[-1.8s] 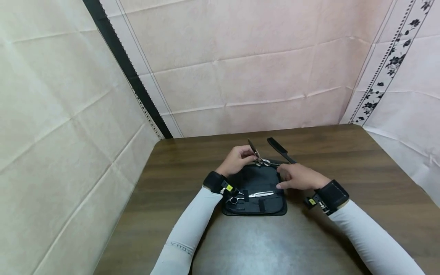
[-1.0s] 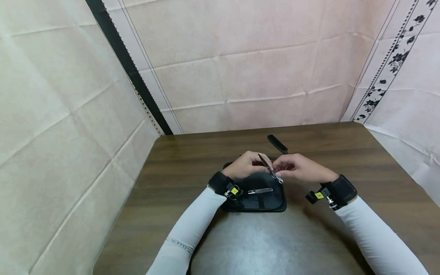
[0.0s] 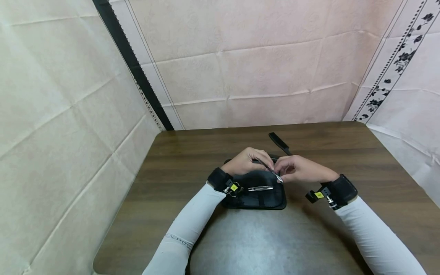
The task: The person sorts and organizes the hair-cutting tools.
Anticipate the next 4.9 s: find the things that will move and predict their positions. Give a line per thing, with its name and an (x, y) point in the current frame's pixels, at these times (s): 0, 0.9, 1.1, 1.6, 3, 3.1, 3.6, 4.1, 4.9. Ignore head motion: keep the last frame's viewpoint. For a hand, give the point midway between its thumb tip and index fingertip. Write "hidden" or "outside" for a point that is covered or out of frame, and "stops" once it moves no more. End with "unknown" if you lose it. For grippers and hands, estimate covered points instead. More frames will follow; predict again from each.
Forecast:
silver hair-cutting scissors: (272, 173) (271, 168) (269, 167) (269, 167) (280, 184) (281, 184) (285, 188) (284, 189) (280, 191)
left hand: (269, 168) (256, 173) (244, 178) (231, 182) unknown
right hand: (275, 178) (280, 174) (281, 174) (282, 173) (297, 180) (298, 181) (301, 183) (300, 184) (297, 188)

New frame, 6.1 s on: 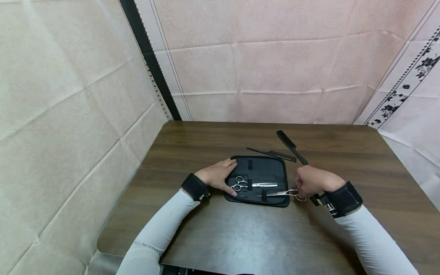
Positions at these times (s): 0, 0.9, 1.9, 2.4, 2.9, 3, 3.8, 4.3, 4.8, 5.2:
silver hair-cutting scissors: (282, 193) (277, 194) (273, 195) (271, 195) (269, 194) (269, 194) (267, 194) (266, 194) (261, 194) (260, 194)
right hand: (300, 195) (296, 197) (290, 197) (287, 197) (285, 197) (285, 196) (284, 196) (282, 198) (276, 199) (274, 199)

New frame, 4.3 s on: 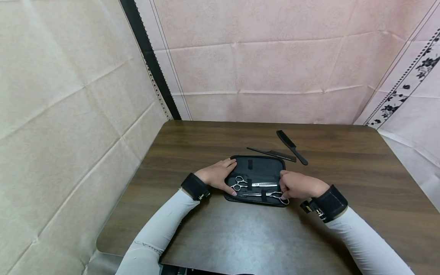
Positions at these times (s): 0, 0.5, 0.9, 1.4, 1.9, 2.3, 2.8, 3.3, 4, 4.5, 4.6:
right hand: (282, 198) (276, 199) (274, 199) (272, 198) (282, 188) (280, 187) (285, 190) (284, 189) (282, 180) (289, 156) (292, 156)

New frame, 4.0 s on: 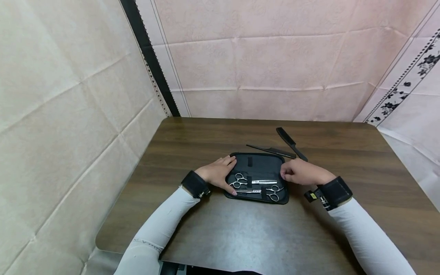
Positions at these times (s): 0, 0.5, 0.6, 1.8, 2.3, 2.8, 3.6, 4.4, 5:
black wide comb with handle: (291, 144) (291, 144) (291, 144) (293, 145) (288, 144) (264, 140) (239, 142) (244, 146) (238, 151)
right hand: (282, 178) (289, 154) (292, 154) (299, 156) (297, 155) (275, 151) (250, 159) (253, 163) (280, 179)

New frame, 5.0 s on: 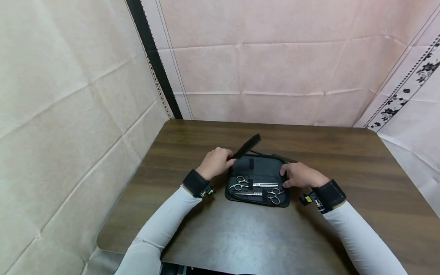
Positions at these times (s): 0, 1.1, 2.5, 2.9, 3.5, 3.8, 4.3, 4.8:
black wide comb with handle: (239, 154) (223, 162) (227, 161) (228, 161) stops
left hand: (233, 160) (212, 162) (215, 161) (218, 161) (221, 160) stops

